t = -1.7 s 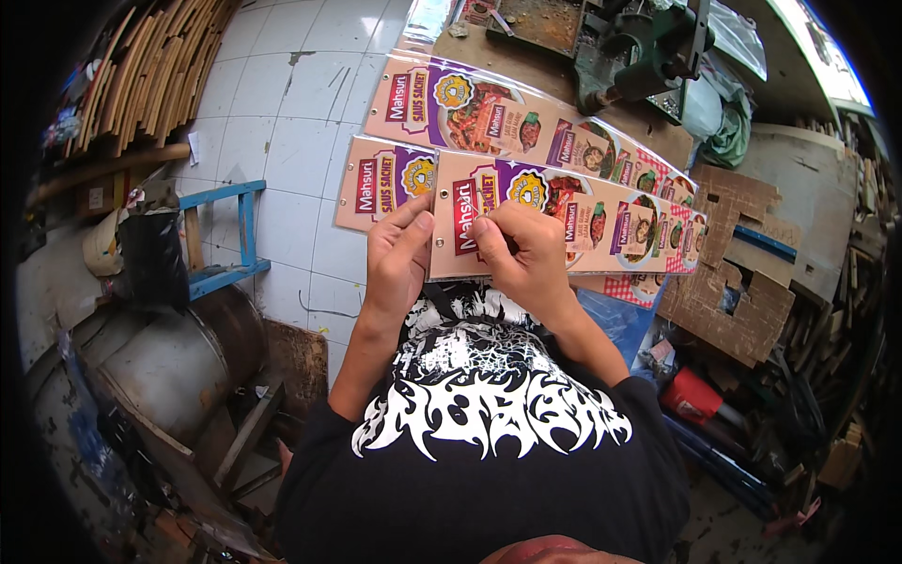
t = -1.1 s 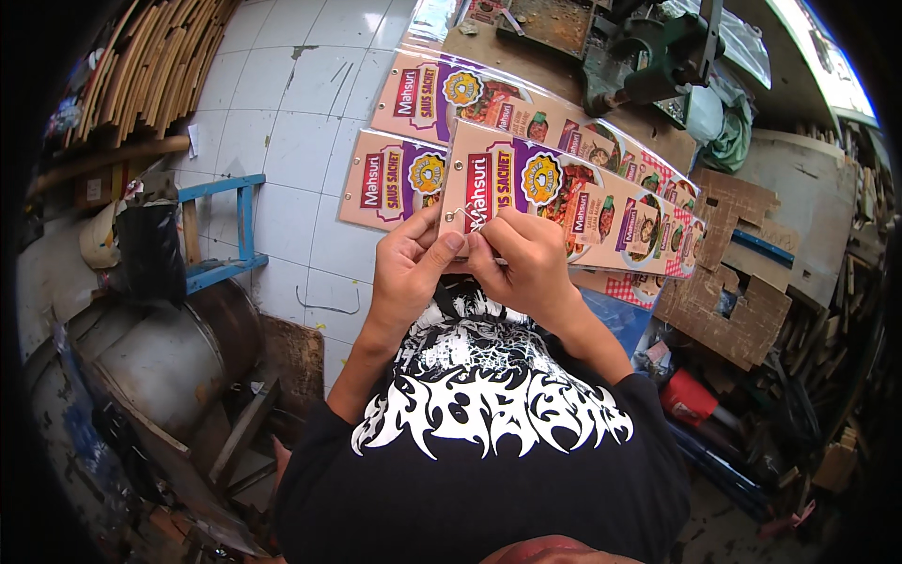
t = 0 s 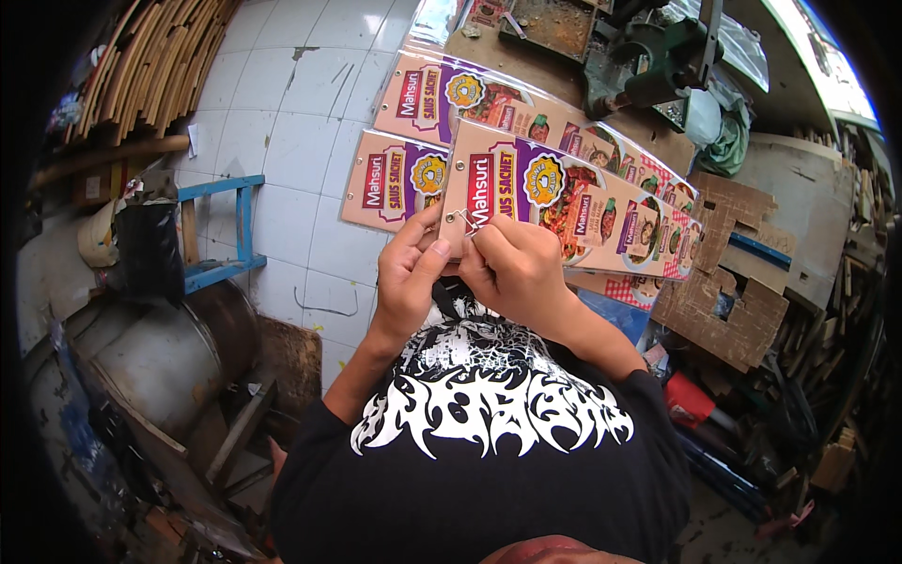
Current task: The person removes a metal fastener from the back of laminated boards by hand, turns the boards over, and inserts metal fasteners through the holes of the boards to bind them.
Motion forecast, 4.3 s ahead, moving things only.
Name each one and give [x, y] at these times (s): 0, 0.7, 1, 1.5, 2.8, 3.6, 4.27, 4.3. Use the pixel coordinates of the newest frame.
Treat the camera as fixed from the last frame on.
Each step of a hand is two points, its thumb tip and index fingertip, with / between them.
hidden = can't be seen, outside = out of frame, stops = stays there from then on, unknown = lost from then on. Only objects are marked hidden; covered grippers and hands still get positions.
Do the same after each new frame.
small bent metal fastener pin: [469, 221] [470, 226] [470, 229] [474, 213] [474, 210] [513, 213] [521, 203] [521, 203]
left hand: [441, 243]/[450, 202] [444, 240]/[449, 196] [446, 246]/[448, 196] [442, 236]/[449, 205] [422, 216]/[444, 200] [435, 213]/[447, 206] stops
right hand: [467, 247]/[491, 260] [470, 248]/[494, 261] [465, 251]/[490, 265] [477, 237]/[499, 253] [484, 235]/[499, 247] [508, 228]/[509, 253] [520, 213]/[509, 248] [521, 212]/[509, 248]

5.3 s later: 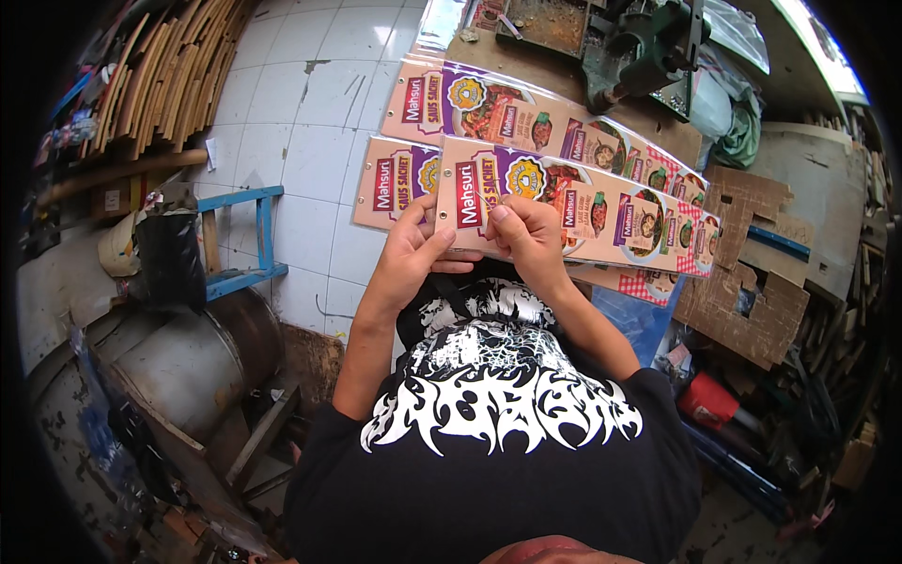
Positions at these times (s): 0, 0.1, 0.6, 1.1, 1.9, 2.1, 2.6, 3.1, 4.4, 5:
pink laminated Mahsuri sauce display board: [584, 210] [586, 211] [579, 212] [575, 209] [575, 119] [566, 120] [553, 138] stops
small bent metal fastener pin: [495, 200] [490, 200] [538, 72] hidden hidden hidden hidden hidden hidden hidden
left hand: [450, 228]/[452, 199] [453, 223]/[459, 203] [446, 206]/[459, 203] [439, 207]/[456, 199] [369, 94]/[373, 79] [379, 96]/[377, 83] [384, 117]/[370, 100] [375, 137]/[373, 118] [372, 132]/[372, 129] [375, 128]/[374, 127]
right hand: [494, 208]/[489, 237] [492, 209]/[486, 235] [541, 81]/[526, 93] [534, 73]/[531, 89] [723, 226]/[730, 218] [702, 220]/[708, 213] [688, 229]/[695, 221] [680, 239]/[693, 228] [679, 234]/[678, 230] [679, 233]/[678, 229]

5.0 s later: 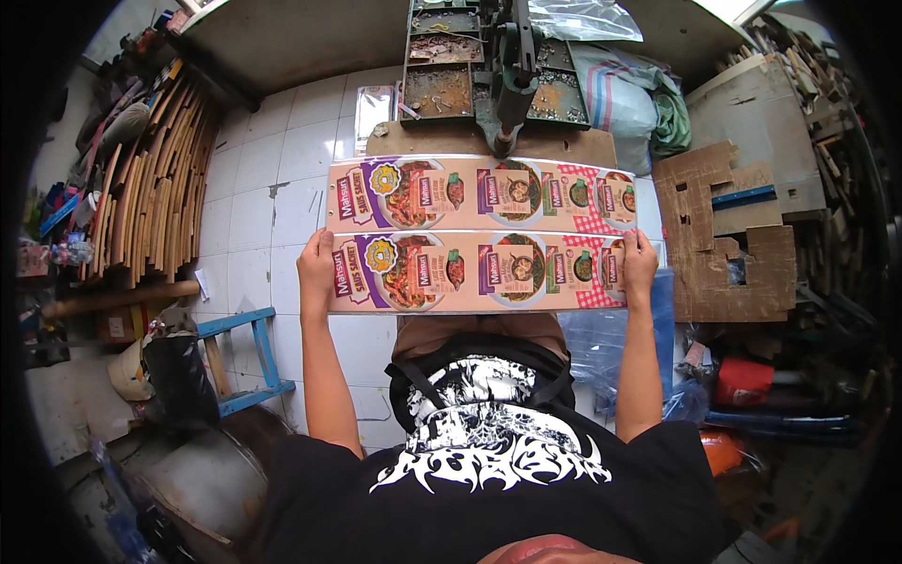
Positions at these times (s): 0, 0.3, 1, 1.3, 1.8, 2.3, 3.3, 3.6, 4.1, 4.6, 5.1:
pink laminated Mahsuri sauce display board: [471, 271] [471, 271] [471, 271] [471, 271] [471, 271] [471, 271] [478, 274] [477, 273] [524, 257] [510, 225] [500, 225]
small bent metal fastener pin: hidden hidden hidden hidden hidden hidden hidden hidden hidden [485, 250] [430, 244]
left hand: [328, 230]/[330, 231] [327, 230]/[329, 231] [383, 221]/[383, 201] [448, 247]/[444, 226] [336, 120]/[340, 111] [318, 223]/[306, 213] [331, 266]/[310, 256] [318, 269]/[300, 259] [374, 275]/[365, 251] [417, 263]/[412, 242] [420, 266]/[418, 240]
right hand: [630, 233]/[630, 231] [632, 233]/[637, 230] [514, 226]/[513, 214] [429, 120]/[427, 115] [441, 96]/[441, 93] [453, 161]/[449, 158] [657, 270]/[657, 269] [673, 276]/[674, 272] [713, 253]/[708, 250] [495, 255]/[497, 240] [445, 252]/[431, 229]

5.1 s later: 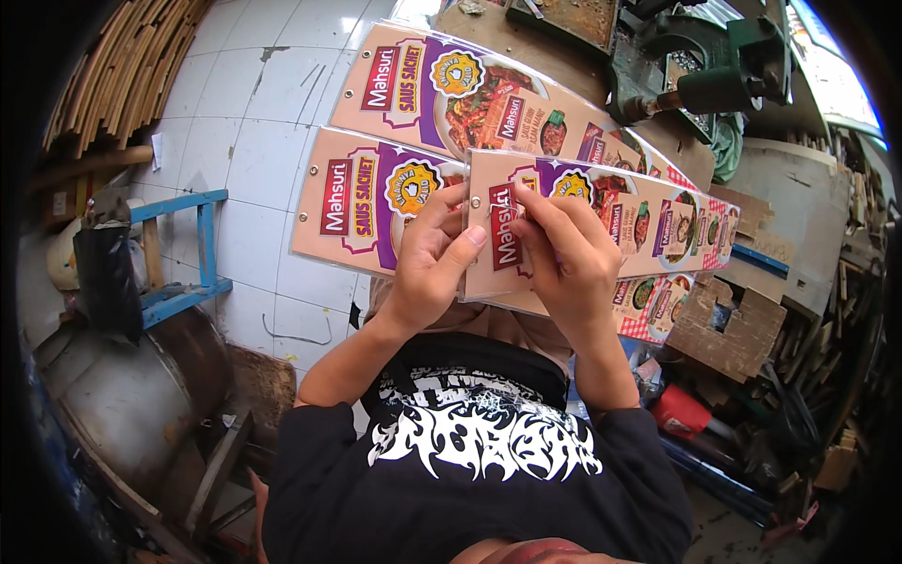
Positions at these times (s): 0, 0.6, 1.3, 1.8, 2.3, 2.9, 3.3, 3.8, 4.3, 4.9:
small bent metal fastener pin: [507, 204] [495, 198] [487, 207] [490, 211] [483, 207] [525, 217] [527, 214] [502, 234] stops
left hand: [475, 229]/[480, 184] [479, 228]/[485, 181] [475, 238]/[472, 180] [480, 248]/[476, 187] [481, 244]/[478, 191] [473, 237]/[468, 200] [475, 250]/[472, 189] [476, 253]/[479, 184] [474, 249]/[477, 189] [477, 237]/[476, 178]
right hand: [522, 223]/[523, 185] [508, 219]/[516, 199] [502, 222]/[499, 203] [502, 237]/[502, 211] [498, 227]/[500, 205] [518, 226]/[527, 206] [523, 226]/[534, 208] [511, 245]/[515, 230] stops

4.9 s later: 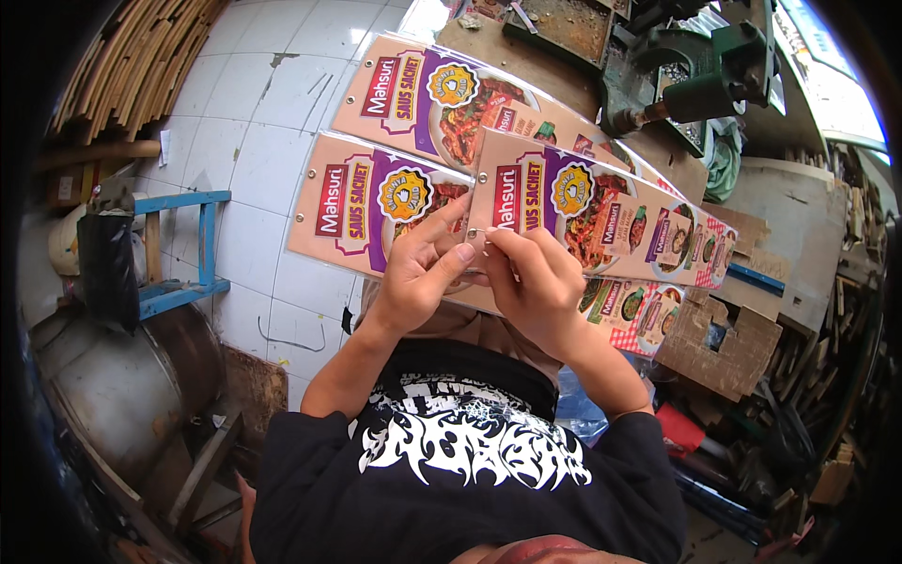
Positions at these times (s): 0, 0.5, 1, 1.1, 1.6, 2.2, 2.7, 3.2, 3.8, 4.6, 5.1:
small bent metal fastener pin: [483, 237] [505, 242] [489, 235] [489, 237] [483, 241] [493, 232] [486, 238] [515, 233] [550, 269] [533, 258] hidden
left hand: [465, 243]/[467, 187] [460, 240]/[464, 228] [461, 259]/[469, 205] [462, 261]/[471, 207] [466, 261]/[473, 210] [467, 258]/[475, 208] [470, 261]/[478, 210] [467, 255]/[474, 217] [458, 250]/[478, 240] [406, 215]/[419, 209] [385, 200]/[389, 166]
right hand: [495, 251]/[495, 232] [504, 248]/[513, 233] [499, 249]/[504, 235] [498, 250]/[502, 235] [512, 259]/[498, 227] [502, 248]/[506, 234] [500, 251]/[498, 237] [514, 242]/[518, 226] [532, 272]/[538, 254] [521, 265]/[530, 249] [671, 259]/[678, 249]

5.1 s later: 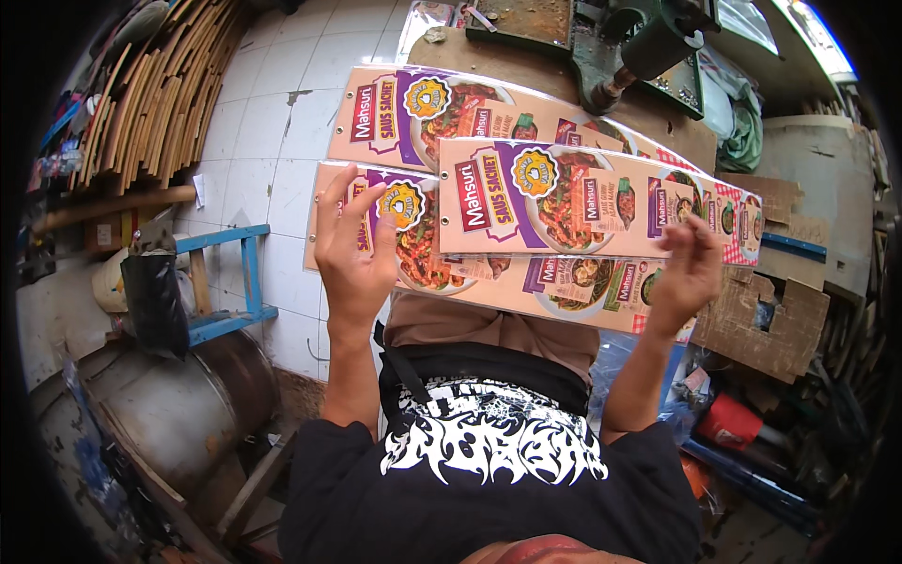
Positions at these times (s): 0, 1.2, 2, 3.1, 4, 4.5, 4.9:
pink laminated Mahsuri sauce display board: [603, 202] [584, 180] [555, 153] [547, 148] stops
pink laminated Mahsuri sauce display board: [493, 272] [493, 272] [493, 272] [493, 272] [530, 257] stops
left hand: [379, 214]/[375, 183] [356, 205]/[338, 170] [352, 161]/[330, 138] [334, 187]/[334, 183] [327, 210]/[305, 202] [326, 208]/[309, 208] [303, 215]/[298, 199]
right hand: [679, 230]/[686, 218] [777, 267]/[774, 263] [733, 250]/[731, 246] [714, 288]/[714, 285] [714, 278]/[716, 273] [640, 249]/[641, 242] [655, 248]/[653, 240]

